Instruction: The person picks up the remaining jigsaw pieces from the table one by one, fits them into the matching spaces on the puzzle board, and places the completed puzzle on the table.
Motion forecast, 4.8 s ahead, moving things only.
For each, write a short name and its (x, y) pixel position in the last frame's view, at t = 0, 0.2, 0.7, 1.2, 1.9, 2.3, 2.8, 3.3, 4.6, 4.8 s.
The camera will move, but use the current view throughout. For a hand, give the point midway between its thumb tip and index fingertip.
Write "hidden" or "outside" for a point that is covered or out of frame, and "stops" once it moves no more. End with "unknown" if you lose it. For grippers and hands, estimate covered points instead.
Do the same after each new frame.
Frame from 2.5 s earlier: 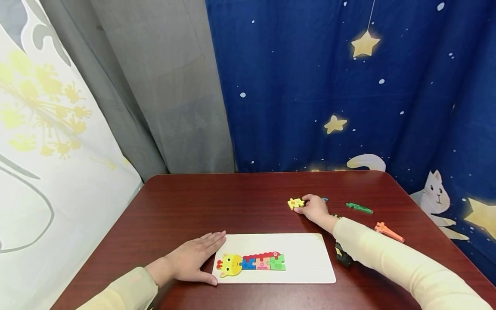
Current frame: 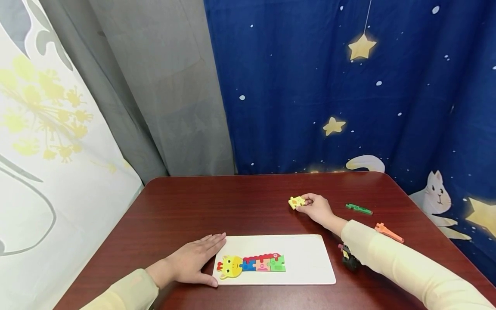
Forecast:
yellow jigsaw piece: (297, 202) (297, 203) (296, 205) (295, 210) (294, 222) (293, 231) (293, 240) (292, 249) (292, 261) (292, 262)
right hand: (295, 203) (295, 203) (294, 205) (293, 211) (291, 223) (290, 231) (289, 241) (289, 248) (288, 259) (287, 260)

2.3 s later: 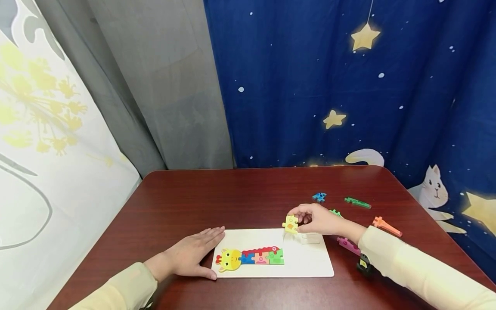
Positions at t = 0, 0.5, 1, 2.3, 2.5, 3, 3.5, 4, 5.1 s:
yellow jigsaw piece: (291, 225) (291, 234) (291, 243) (290, 254) stops
right hand: (288, 225) (288, 235) (287, 242) (286, 253) (286, 253) (285, 255) (285, 255) (284, 255) (285, 251)

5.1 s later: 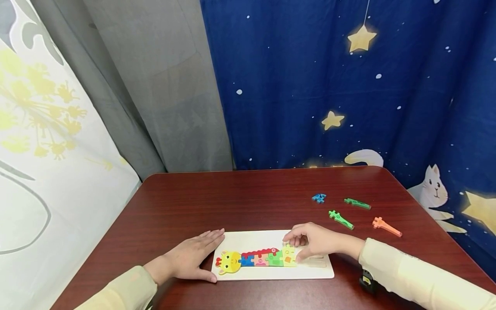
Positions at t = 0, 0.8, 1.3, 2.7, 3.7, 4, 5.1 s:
right hand: (285, 252) (293, 227) (301, 210) (320, 197) stops

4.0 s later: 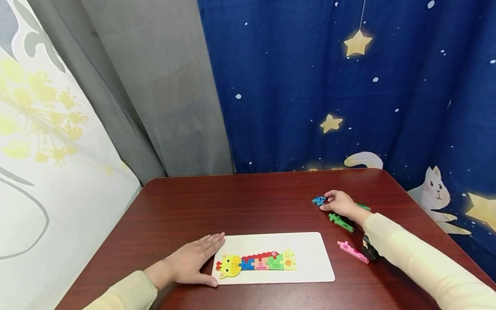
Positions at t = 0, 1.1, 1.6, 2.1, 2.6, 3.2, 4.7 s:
blue curved jigsaw piece: (319, 201) (320, 201) (319, 200) (320, 199) (318, 196) (314, 191) (309, 197)
right hand: (319, 203) (318, 203) (318, 203) (319, 201) (317, 198) (313, 193) (308, 199)

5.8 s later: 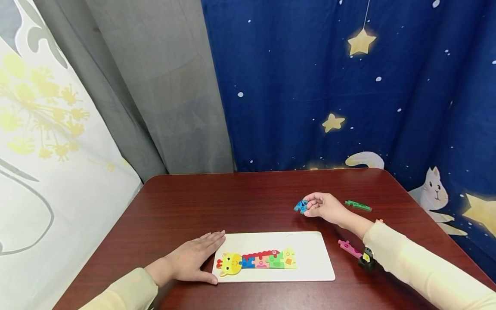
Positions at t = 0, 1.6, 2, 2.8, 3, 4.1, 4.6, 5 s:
blue curved jigsaw piece: (301, 207) (290, 230) (288, 235) (289, 240) stops
right hand: (300, 208) (288, 233) (287, 237) (287, 241) stops

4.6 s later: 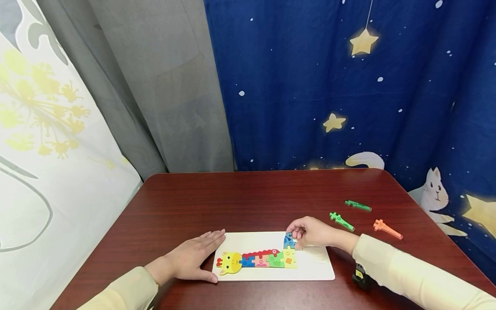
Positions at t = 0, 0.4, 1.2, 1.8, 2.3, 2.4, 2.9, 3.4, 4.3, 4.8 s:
right hand: (287, 242) (287, 243) (287, 243) (287, 243) (287, 242) (287, 241) (289, 231) (294, 223) (311, 216) (325, 216)

